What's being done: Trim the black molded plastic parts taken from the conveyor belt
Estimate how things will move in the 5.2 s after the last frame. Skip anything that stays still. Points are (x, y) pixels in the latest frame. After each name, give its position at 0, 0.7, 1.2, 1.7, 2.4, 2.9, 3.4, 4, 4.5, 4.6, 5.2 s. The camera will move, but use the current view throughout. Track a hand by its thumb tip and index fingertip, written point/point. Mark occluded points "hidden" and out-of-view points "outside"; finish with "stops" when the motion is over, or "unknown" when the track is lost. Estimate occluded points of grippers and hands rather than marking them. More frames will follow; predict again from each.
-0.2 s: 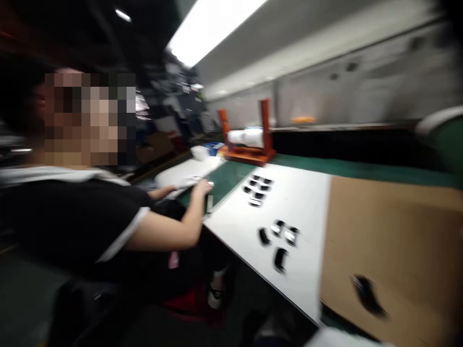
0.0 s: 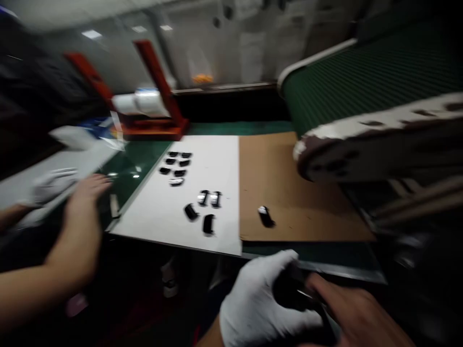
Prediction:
glossy black molded plastic part: (291, 292) (307, 301) (309, 306) (308, 308) (305, 302) (310, 306) (310, 306) (308, 304) (308, 302) (308, 301) (308, 305)
cream-handled utility knife: (307, 292) (314, 278) (313, 282) (312, 284) (310, 282) (318, 279) (316, 283) stops
left hand: (323, 323)/(302, 261) (333, 340)/(312, 253) outside/(315, 257) (333, 344)/(314, 262) (330, 335)/(304, 257) (336, 342)/(316, 256) (337, 343)/(313, 259) (331, 335)/(313, 260) (333, 334)/(309, 257) (336, 337)/(310, 255) (333, 336)/(312, 259)
right hand: (289, 334)/(294, 290) outside/(306, 289) outside/(308, 295) outside/(311, 299) outside/(315, 308) outside/(314, 287) outside/(317, 302) outside/(321, 309) outside/(325, 314) outside/(325, 311) outside/(323, 311)

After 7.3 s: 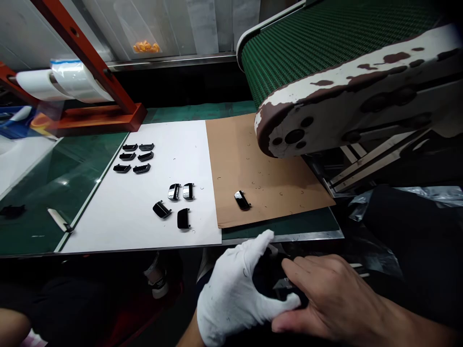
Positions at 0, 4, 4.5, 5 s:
glossy black molded plastic part: (271, 274) (195, 210) (197, 209) (227, 236)
cream-handled utility knife: (280, 259) hidden hidden (272, 242)
left hand: (295, 298)/(272, 231) (237, 218)/(230, 190) (198, 220)/(204, 193) (239, 253)/(233, 204)

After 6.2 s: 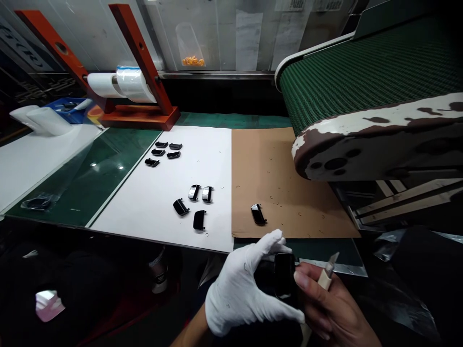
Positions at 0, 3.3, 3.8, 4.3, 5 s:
glossy black molded plastic part: (258, 214) (280, 270) (277, 272) (275, 272) (277, 284)
cream-handled utility knife: (323, 282) hidden hidden hidden (306, 278)
left hand: (307, 333)/(281, 233) (301, 309)/(275, 226) (298, 312)/(278, 229) (294, 304)/(275, 228) (306, 326)/(276, 235)

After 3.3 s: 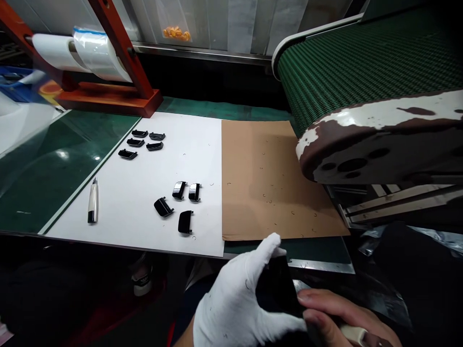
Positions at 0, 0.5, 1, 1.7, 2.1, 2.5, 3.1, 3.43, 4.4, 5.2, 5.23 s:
glossy black molded plastic part: (279, 286) (276, 290) (272, 288) (277, 307) (284, 322) (283, 319) (281, 310) (280, 307) (281, 309) (275, 302) (276, 302)
cream-handled utility knife: hidden hidden hidden (310, 297) (309, 298) (306, 299) (300, 296) (297, 294) (294, 287) (287, 283) (288, 283)
left hand: (304, 331)/(274, 234) (300, 335)/(280, 241) (295, 325)/(275, 237) outside/(276, 246) outside/(288, 255) outside/(282, 253) outside/(280, 252) outside/(276, 252) outside/(283, 251) (296, 337)/(270, 248) (296, 336)/(270, 248)

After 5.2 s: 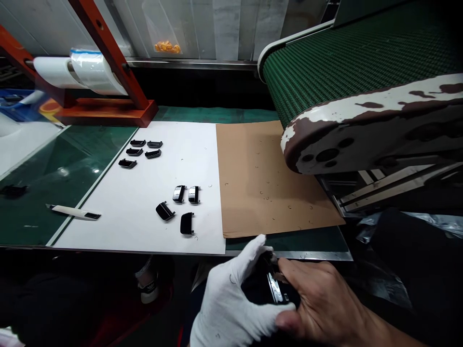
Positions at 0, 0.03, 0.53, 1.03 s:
cream-handled utility knife: (282, 268) (283, 268) (296, 270) (294, 273)
left hand: (292, 315)/(266, 239) (292, 313)/(266, 239) (306, 326)/(274, 232) (305, 333)/(275, 236)
right hand: (284, 330)/(285, 296) (285, 331)/(285, 296) (291, 343)/(288, 282) outside/(285, 284)

